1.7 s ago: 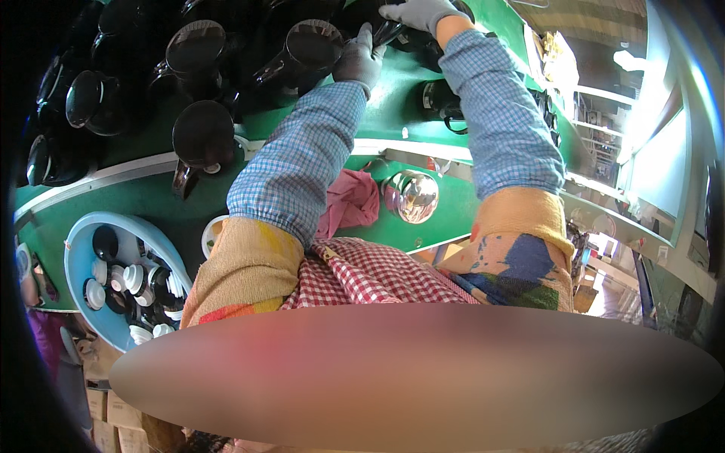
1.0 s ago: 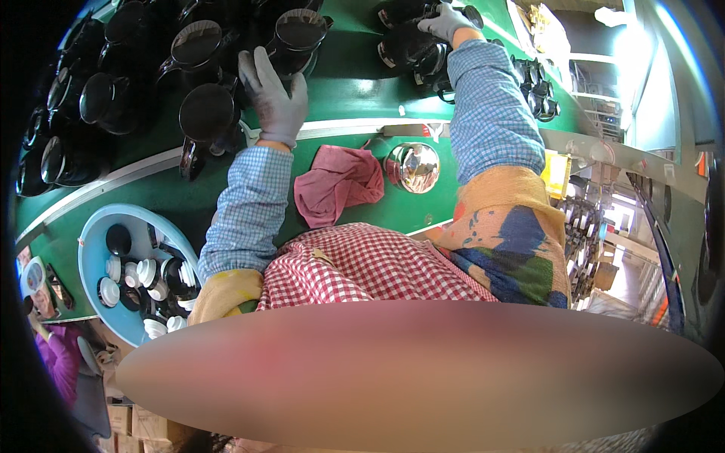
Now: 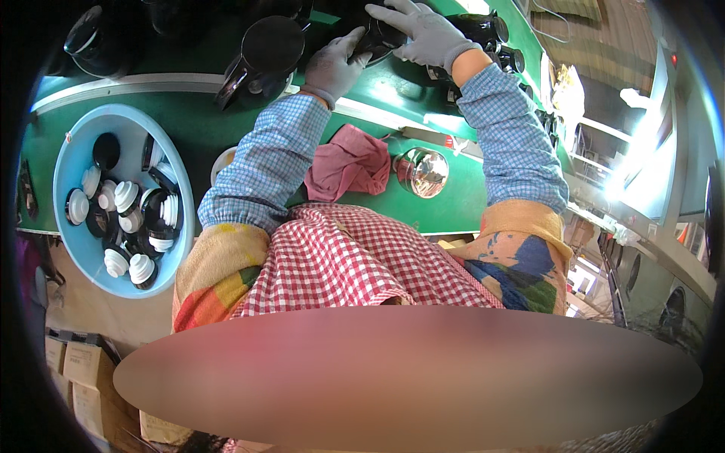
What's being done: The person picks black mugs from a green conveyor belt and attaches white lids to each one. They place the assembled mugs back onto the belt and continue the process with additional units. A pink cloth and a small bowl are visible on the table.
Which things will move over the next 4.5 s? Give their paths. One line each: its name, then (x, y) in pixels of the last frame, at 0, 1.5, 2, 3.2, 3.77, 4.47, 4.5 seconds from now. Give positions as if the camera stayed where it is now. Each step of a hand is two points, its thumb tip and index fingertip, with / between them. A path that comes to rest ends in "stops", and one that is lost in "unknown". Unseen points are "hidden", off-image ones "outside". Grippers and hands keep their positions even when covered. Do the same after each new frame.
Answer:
black lidded jug: (374, 36) (377, 44) (439, 86) stops
black lidded jug: hidden hidden (352, 7) outside outside (387, 12) (395, 11)
left hand: (369, 55)/(361, 27) (377, 61)/(368, 31) (352, 69)/(345, 39) (391, 12)/outside (390, 12)/outside (417, 42)/(400, 12) (421, 46)/(406, 16)
right hand: (392, 52)/(374, 4) (377, 33)/(415, 14) (446, 84)/(457, 51) outside outside outside outside

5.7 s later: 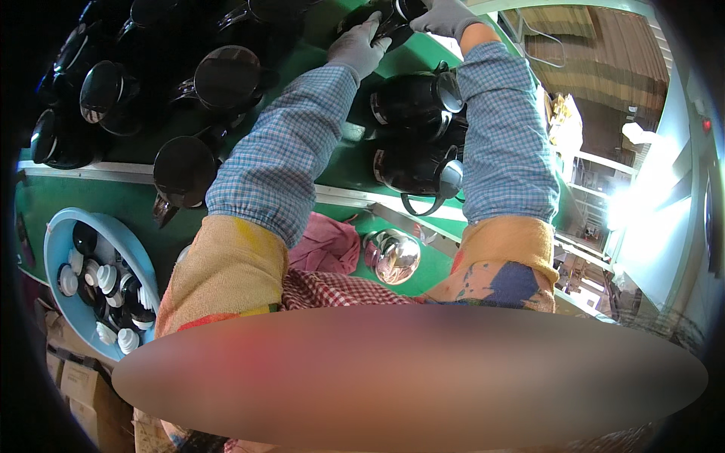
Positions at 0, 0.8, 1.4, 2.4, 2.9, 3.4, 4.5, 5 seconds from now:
black lidded jug: (387, 20) (372, 20) (378, 25) (386, 34) (383, 33) hidden (390, 63) (390, 63)
black lidded jug: (186, 172) (186, 172) (186, 172) (186, 172) (186, 172) (186, 172) (225, 201) (234, 198)
left hand: (383, 38)/(368, 12) (375, 38)/(359, 11) (377, 40)/(362, 15) (383, 42)/(368, 16) (385, 62)/(359, 25) (191, 229)/(148, 207) (224, 197)/(212, 159) (230, 194)/(222, 156)
right hand: (405, 23)/outside (392, 23)/outside (397, 3)/outside outside outside (284, 66)/(276, 18) (237, 210)/(200, 144) (263, 204)/(217, 154)

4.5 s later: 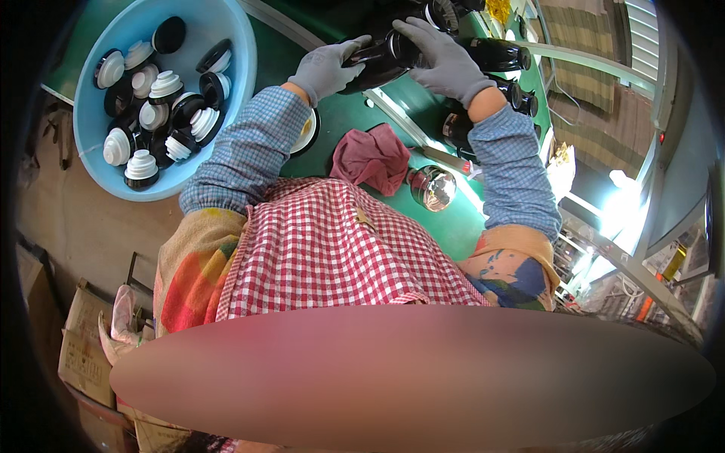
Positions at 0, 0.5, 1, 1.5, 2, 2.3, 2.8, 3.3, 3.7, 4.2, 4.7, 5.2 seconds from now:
black lidded jug: (379, 62) (385, 65) (392, 61) (387, 68) (424, 105) (468, 93) (501, 79) stops
black lidded jug: (427, 13) (427, 13) (427, 13) (427, 13) (427, 13) (427, 13) (421, 34) (418, 38) (423, 38) (421, 41) (417, 48) (452, 79)
left hand: (362, 66)/(369, 37) (367, 67)/(378, 40) (365, 61)/(374, 35) (360, 72)/(372, 44) (400, 127)/(408, 91) (387, 34)/(395, 1) (390, 41)/(391, 19) (396, 50)/(395, 25) (398, 50)/(396, 27) (396, 49)/(395, 28) (396, 53)/(392, 31) (431, 87)/(437, 65)
right hand: (400, 67)/(403, 18) (410, 78)/(407, 30) (428, 48)/(434, 34) (406, 76)/(411, 31) (426, 96)/(449, 70) (470, 101)/(490, 76) (432, 46)/(444, 7) (442, 54)/(433, 11) (444, 24)/(467, 11) (435, 48)/(442, 14) (423, 33)/(442, 17) (472, 31)/(481, 33)

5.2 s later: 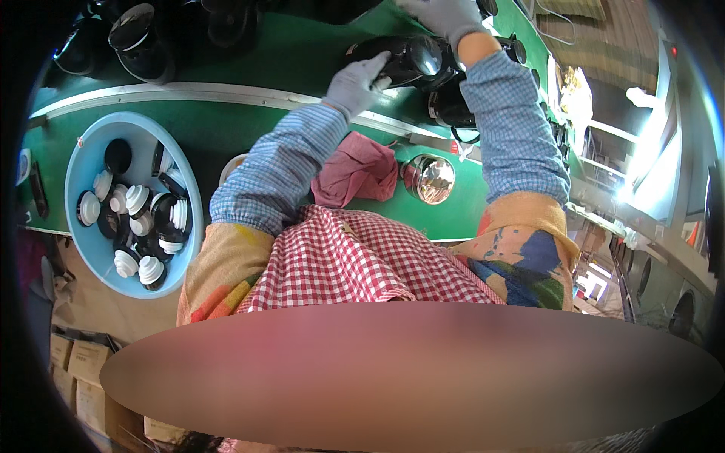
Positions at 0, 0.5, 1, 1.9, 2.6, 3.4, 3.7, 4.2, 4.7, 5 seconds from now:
black lidded jug: (340, 8) outside outside outside outside outside outside (387, 3) (433, 14) (431, 15)
left hand: (382, 78)/(379, 50) outside (355, 2)/outside (354, 6)/outside (358, 8)/outside (361, 9)/outside (359, 8)/outside (362, 7)/outside outside outside
right hand: outside outside outside outside outside outside outside outside (448, 9)/outside outside

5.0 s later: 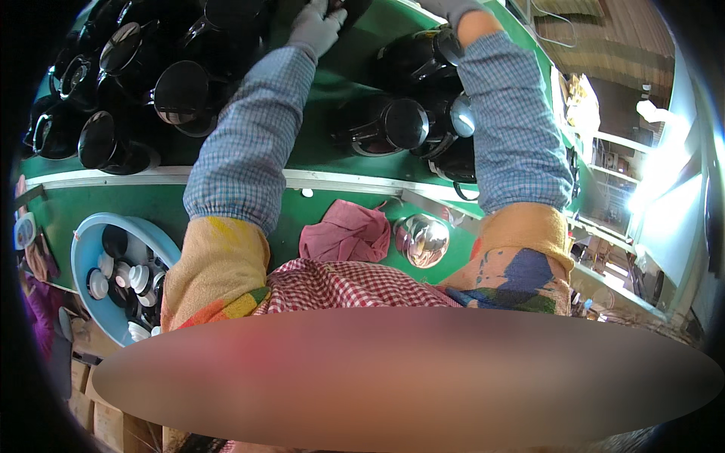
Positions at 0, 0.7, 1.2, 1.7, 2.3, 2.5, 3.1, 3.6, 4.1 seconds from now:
black lidded jug: (346, 10) (347, 14) (364, 14) (352, 17) (349, 23) (348, 12) (361, 19) (377, 28) (377, 28)
black lidded jug: (188, 97) (188, 97) (188, 97) (188, 97) (188, 97) (188, 97) (188, 97) (213, 95) (268, 116)
left hand: (335, 13)/outside (347, 31)/(332, 1) (353, 31)/(337, 1) (350, 32)/(333, 3) (350, 35)/(332, 5) (364, 37)/(341, 8) (166, 145)/(136, 114) (207, 136)/(187, 96) (272, 126)/(255, 87)
right hand: outside (372, 1)/outside outside outside outside outside (288, 10)/outside (237, 106)/(203, 54) (307, 113)/(259, 73)

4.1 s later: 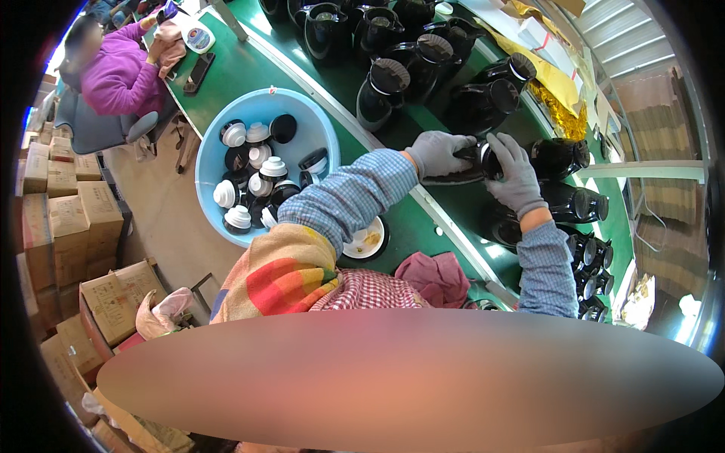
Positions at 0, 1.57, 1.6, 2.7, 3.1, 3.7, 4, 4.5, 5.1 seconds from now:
black lidded jug: (467, 162) (475, 171) (475, 172) (509, 186) stops
black lidded jug: (481, 105) hidden hidden (495, 119) (497, 110) (490, 116) (498, 114) (494, 118) (492, 118)
left hand: (470, 169)/(472, 141) (473, 178)/(479, 154) (474, 179)/(480, 155) (485, 132)/(486, 105) (479, 131)/(477, 104) (481, 133)/(478, 105) stops
right hand: (491, 178)/(490, 135) (490, 182)/(501, 146) (489, 179)/(503, 150) (507, 115)/(531, 87) (496, 111)/(503, 81) (487, 108)/(508, 88) (509, 97)/(527, 88) (495, 107)/(511, 93) (498, 119)/(507, 90)

